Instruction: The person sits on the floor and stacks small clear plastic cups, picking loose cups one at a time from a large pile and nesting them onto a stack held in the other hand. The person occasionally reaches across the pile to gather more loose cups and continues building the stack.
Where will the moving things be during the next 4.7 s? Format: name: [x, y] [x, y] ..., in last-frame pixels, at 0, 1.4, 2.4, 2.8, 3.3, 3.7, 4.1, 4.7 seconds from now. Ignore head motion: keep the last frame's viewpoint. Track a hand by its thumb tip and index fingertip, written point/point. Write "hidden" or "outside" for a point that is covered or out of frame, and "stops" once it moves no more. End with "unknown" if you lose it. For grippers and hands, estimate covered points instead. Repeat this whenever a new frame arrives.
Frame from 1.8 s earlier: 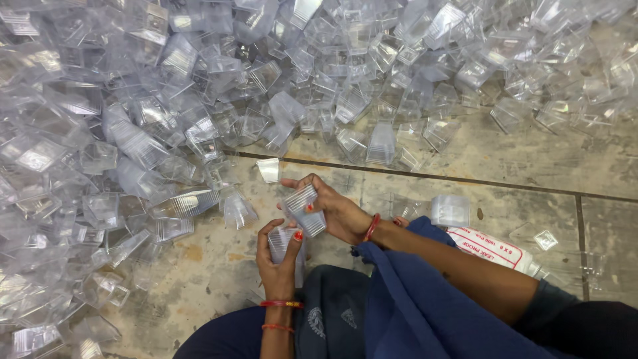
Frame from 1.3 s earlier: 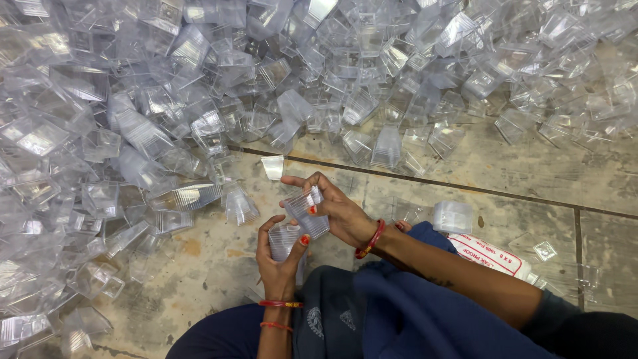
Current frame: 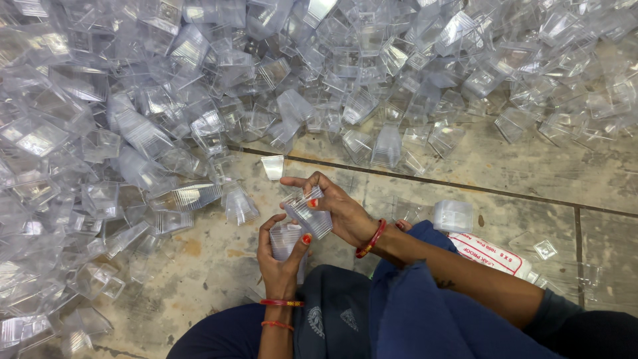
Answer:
stack of clear plastic cups: [288, 245] [280, 240] [221, 267] outside hidden hidden hidden hidden
small clear plastic cup: [272, 168] [271, 165] [286, 263] [286, 263] [286, 263] [286, 263] [286, 263] hidden
left hand: [309, 236]/[285, 217] [284, 228]/[262, 209] [184, 283]/[205, 241] outside unknown
right hand: [311, 202]/[310, 197] [275, 169]/[277, 151] [331, 236]/[321, 231] [335, 238]/[325, 233] [326, 246]/[318, 244] [301, 180]/[287, 170] [295, 162]/[289, 158] [289, 134]/[277, 108]

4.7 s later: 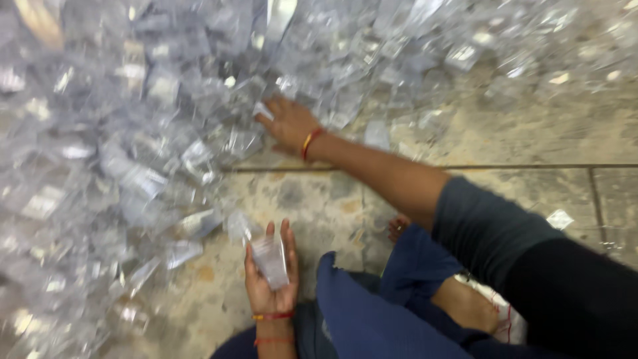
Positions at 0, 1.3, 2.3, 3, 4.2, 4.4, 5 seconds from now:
tall stack of clear plastic cups: [270, 261] [289, 263] [286, 257] [308, 253] [300, 257] [295, 254] [308, 256]
few nested clear plastic cups: [343, 148] [343, 148] [330, 154] [306, 216] hidden hidden hidden
left hand: [248, 247]/[270, 224] [264, 244]/[273, 226] [275, 243]/[263, 224] [311, 248]/[280, 218] [288, 243]/[277, 221] [284, 241]/[280, 220] [297, 240]/[289, 221]
right hand: [279, 144]/[262, 121] [287, 200]/[273, 193] [351, 156]/[334, 138] [311, 217]/[300, 209] [294, 216]/[290, 218] [293, 208]/[282, 215] [305, 226]/[304, 217]

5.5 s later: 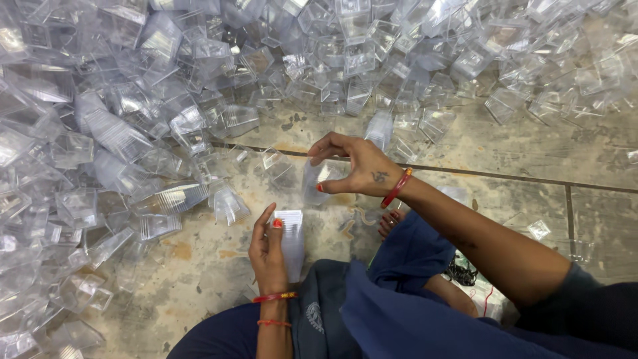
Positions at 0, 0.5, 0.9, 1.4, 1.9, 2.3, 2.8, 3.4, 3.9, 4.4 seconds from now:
tall stack of clear plastic cups: [289, 244] [304, 243] [320, 232] [321, 233] [311, 250] [300, 256] [291, 248] [301, 250] [301, 246] [291, 244]
small clear plastic cup: [330, 177] [330, 177] [330, 177] [330, 177] [330, 177] [330, 177] [326, 176] [332, 191] hidden hidden
left hand: [280, 224]/[276, 205] [297, 228]/[285, 203] [334, 240]/[313, 196] [331, 242]/[312, 202] [302, 237]/[282, 205] [277, 228]/[297, 219] [252, 228]/[283, 206] [299, 233]/[287, 203] [298, 230]/[288, 203] [264, 227]/[275, 203]
right hand: [321, 188]/[313, 155] [331, 187]/[321, 153] [332, 205]/[319, 168] [332, 205]/[322, 168] [317, 219]/[303, 193] [303, 220]/[291, 200] [331, 188]/[320, 172] [343, 180]/[353, 184] [315, 207]/[299, 206] [304, 273]/[302, 187]

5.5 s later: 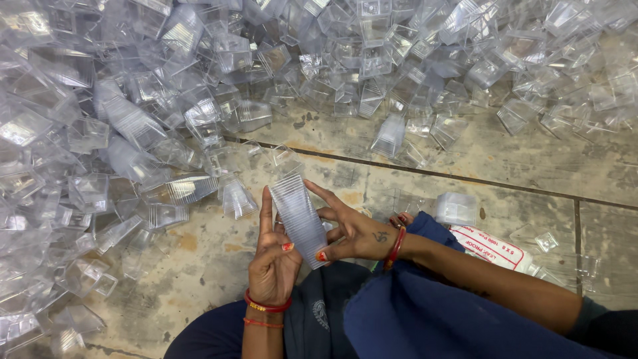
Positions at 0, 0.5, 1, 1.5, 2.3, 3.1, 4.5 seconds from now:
left hand: [289, 247]/[269, 189] [287, 242]/[269, 190] [287, 237]/[268, 188] [284, 234]/[267, 191] [282, 229]/[268, 191] [281, 223]/[271, 191] [274, 221]/[270, 194]

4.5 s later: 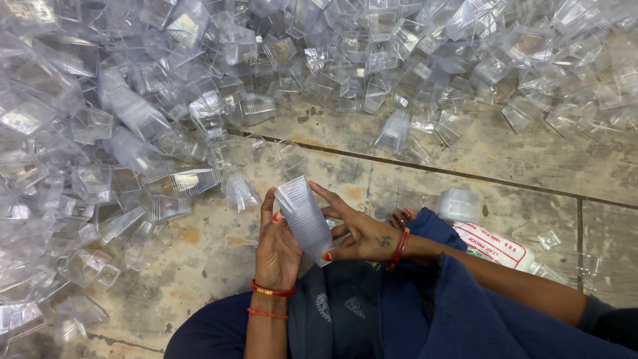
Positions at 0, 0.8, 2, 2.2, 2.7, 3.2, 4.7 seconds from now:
tall stack of clear plastic cups: [305, 220] [304, 224] [307, 230] [303, 228] [321, 234] [324, 237] outside
left hand: [280, 214]/[276, 187] [279, 216]/[276, 191] [281, 213]/[280, 194] [301, 215]/[281, 189] [321, 228]/[304, 196] [327, 230]/[310, 198] outside
right hand: [327, 256]/[315, 181] [327, 257]/[314, 183] [330, 258]/[318, 187] [325, 238]/[318, 184] [323, 204]/[318, 199] [330, 203]/[325, 195] [390, 166]/[392, 165]

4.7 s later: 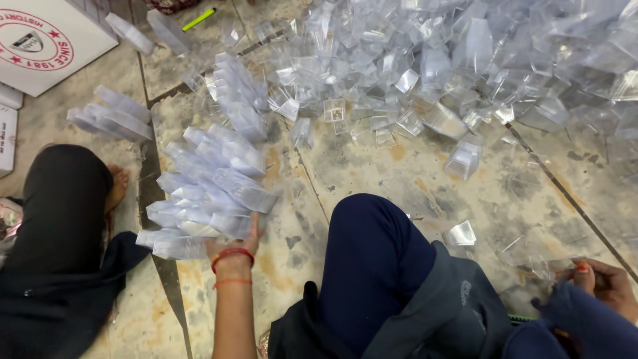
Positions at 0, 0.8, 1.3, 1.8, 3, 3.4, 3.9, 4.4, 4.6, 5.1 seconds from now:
short stack of clear plastic cups: [637, 249] [637, 249] [637, 249] [637, 249] [637, 249] [557, 225] [466, 248] [477, 224] [483, 226] [481, 235]
small clear plastic cup: [543, 269] [493, 234] [545, 253] [479, 262] [412, 220] [409, 222] hidden hidden hidden hidden
small clear plastic cup: outside outside outside outside outside outside outside outside outside [610, 214]
left hand: [208, 236]/[232, 225] [475, 279]/[456, 217] [228, 213]/[202, 200] unknown
right hand: [583, 271]/[582, 273] [543, 235]/[534, 230] [585, 259]/[571, 250] [508, 272]/[493, 260] [611, 262]/[615, 250] [572, 233]/[580, 206] [498, 256]/[490, 225] outside outside [600, 228]/[595, 223]

